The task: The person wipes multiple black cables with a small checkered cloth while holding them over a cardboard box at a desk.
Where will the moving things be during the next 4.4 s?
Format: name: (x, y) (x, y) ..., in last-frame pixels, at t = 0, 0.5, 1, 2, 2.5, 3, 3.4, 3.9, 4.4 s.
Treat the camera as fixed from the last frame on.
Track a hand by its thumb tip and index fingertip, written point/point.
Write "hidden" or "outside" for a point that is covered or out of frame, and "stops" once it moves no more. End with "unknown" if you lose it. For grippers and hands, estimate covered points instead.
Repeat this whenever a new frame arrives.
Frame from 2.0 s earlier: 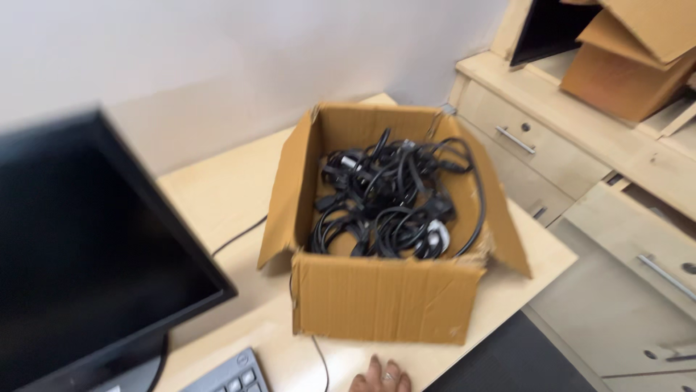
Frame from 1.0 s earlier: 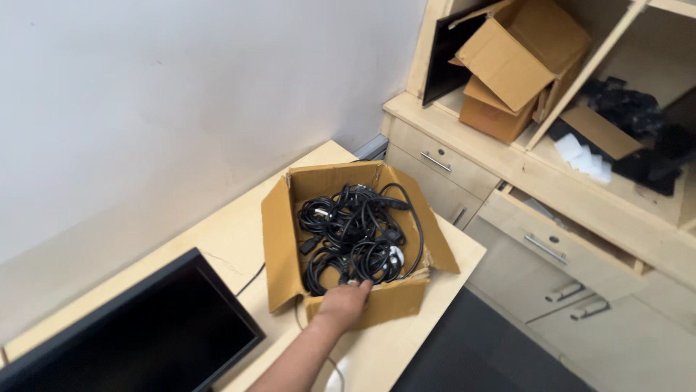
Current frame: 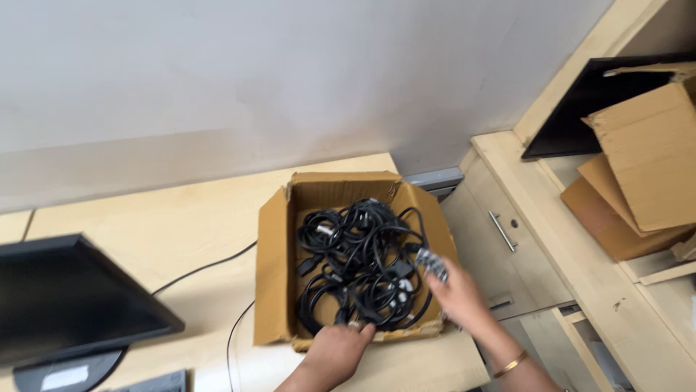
open cardboard box of cables: (353, 259) (341, 337) stops
small checkered cloth: (433, 265) (392, 302) (374, 253) (355, 244) (335, 280) (355, 300) (362, 257) (346, 278) (353, 221)
black power cable: (394, 256) (366, 242) (382, 247) (353, 263) (364, 213) (333, 198) (384, 200) (372, 202) (349, 258)
left hand: (357, 347)/(365, 334) (353, 189)/(376, 196) (353, 263)/(355, 263) (354, 191)/(372, 204) (362, 193)/(379, 207) (298, 125)/(317, 131) (366, 206)/(388, 219) (346, 205)/(359, 223) (345, 253)/(349, 268)
right hand: (427, 276)/(429, 277) (381, 314)/(369, 290) (404, 247)/(378, 239) (360, 215)/(348, 222) (343, 256)/(331, 256) (364, 285)/(362, 267) (381, 235)/(354, 233) (356, 277)/(364, 271) (376, 251)/(380, 230)

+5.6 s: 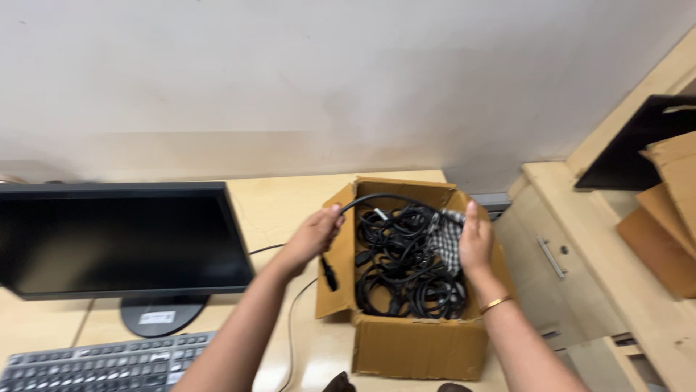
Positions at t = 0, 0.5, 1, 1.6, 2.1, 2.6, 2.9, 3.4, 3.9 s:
small checkered cloth: (445, 240) (396, 264) (396, 256) (388, 252) (402, 252) (397, 252) (410, 264) (396, 282) (390, 269)
black power cable: (375, 201) (358, 208) (375, 245) (349, 207) (378, 229) (370, 251) (372, 242) (304, 196) (377, 207)
left hand: (332, 204)/(333, 226) (300, 201)/(321, 225) (382, 264)/(376, 207) (323, 192)/(325, 202) (333, 203)/(305, 217) (385, 222)/(368, 239) (362, 207)/(358, 215) (250, 179)/(271, 204) (351, 233)/(367, 241)
right hand: (470, 207)/(466, 238) (391, 249)/(394, 230) (381, 255)/(380, 245) (410, 232)/(400, 229) (406, 226)/(404, 252) (422, 239)/(401, 241) (437, 219)/(409, 244) (409, 252)/(405, 272) (388, 241)/(385, 236)

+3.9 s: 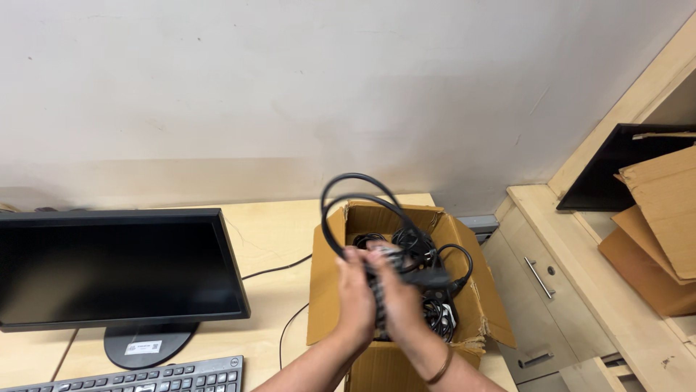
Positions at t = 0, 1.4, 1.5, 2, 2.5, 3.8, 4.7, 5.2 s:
small checkered cloth: (383, 283) (405, 323) (412, 317) (431, 276) (377, 267) (381, 240) (412, 290) (406, 266)
black power cable: (368, 223) (367, 261) (371, 252) (383, 232) (341, 178) (366, 204) (328, 181) (342, 211)
left hand: (344, 250)/(359, 257) (309, 232)/(312, 248) (305, 230)/(283, 243) (360, 190)/(364, 208) (292, 128)/(284, 166) (333, 160)/(324, 191) (288, 149)/(291, 178) (301, 227)/(322, 231)
right hand: (380, 256)/(377, 251) (384, 262)/(386, 279) (385, 259)/(394, 278) (452, 220)/(401, 238) (396, 258)/(396, 246) (388, 231)/(379, 216) (408, 242)/(398, 256) (428, 224)/(411, 224)

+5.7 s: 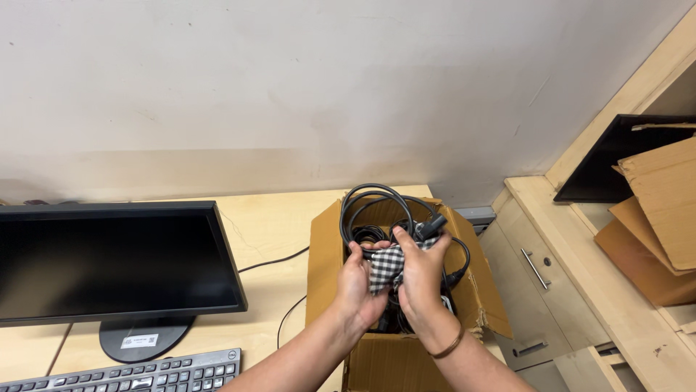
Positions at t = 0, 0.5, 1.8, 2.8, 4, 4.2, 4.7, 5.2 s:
small checkered cloth: (388, 265) (390, 277) (408, 250) (380, 276) (422, 238) (372, 260) (377, 288) (384, 313)
black power cable: (381, 218) (393, 219) (326, 218) (321, 184) (343, 213) (348, 197) (335, 183) (302, 185)
left hand: (349, 243)/(371, 247) (355, 234)/(352, 239) (320, 192)/(333, 205) (284, 142)/(294, 169) (310, 181)/(312, 198) (311, 178)/(316, 195) (296, 165)/(303, 183) (244, 144)/(248, 174)
right hand: (400, 229)/(425, 221) (392, 235)/(405, 227) (433, 243)/(421, 232) (385, 265)/(384, 261) (429, 243)/(416, 233) (375, 269)/(380, 244) (385, 283)/(384, 265) (379, 299)/(380, 300)

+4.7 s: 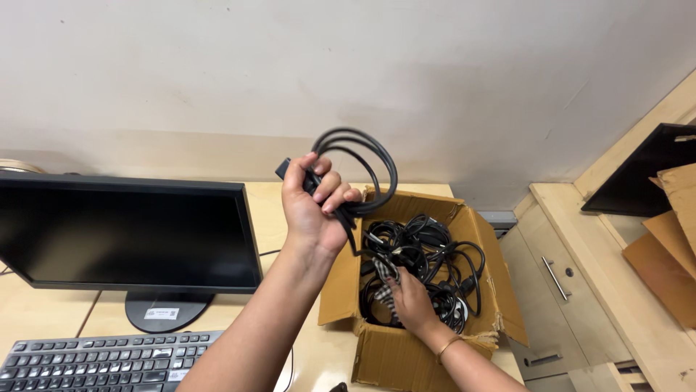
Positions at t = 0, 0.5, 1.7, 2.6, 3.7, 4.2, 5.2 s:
small checkered cloth: (385, 285) (391, 310) (365, 307) (367, 291) (416, 255) (409, 272) (377, 259)
black power cable: (350, 176) (317, 177) (366, 208) (366, 218) (410, 271) (373, 201) (375, 180)
left hand: (312, 156)/(318, 174) (262, 132)/(266, 162) (343, 190)/(348, 202) (329, 189)/(336, 204) (383, 247)/(390, 250) (339, 192)/(339, 195) (336, 177)/(338, 182)
right hand: (393, 280)/(394, 262) (386, 296)/(387, 297) (360, 270)/(355, 274) (366, 273)/(373, 271) (436, 229)/(426, 221) (429, 255)/(417, 247) (400, 262)/(400, 250)

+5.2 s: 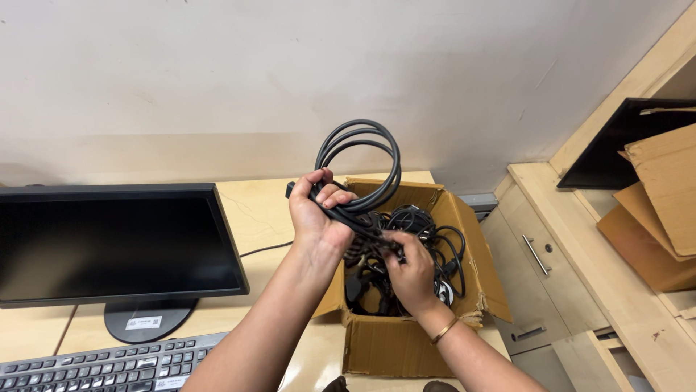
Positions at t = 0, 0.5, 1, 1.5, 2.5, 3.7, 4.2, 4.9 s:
small checkered cloth: (365, 250) (358, 257) (413, 276) (413, 235) (358, 296) hidden (273, 256) (461, 279)
black power cable: (359, 172) (350, 155) (340, 153) (380, 229) (314, 293) (266, 294) (246, 283) (246, 283)
left hand: (319, 171)/(322, 176) (311, 158)/(314, 161) (294, 143)/(309, 157) (347, 196)/(347, 210) (288, 288)/(302, 277) (245, 281)/(233, 282) (220, 283)/(210, 283) (363, 238)/(362, 226)
right hand: (388, 251)/(388, 240) (387, 257)/(375, 238) (403, 263)/(397, 275) (415, 213)/(407, 216) (334, 261)/(340, 266) (277, 267)/(290, 259) (288, 259)/(280, 247) (444, 274)/(441, 262)

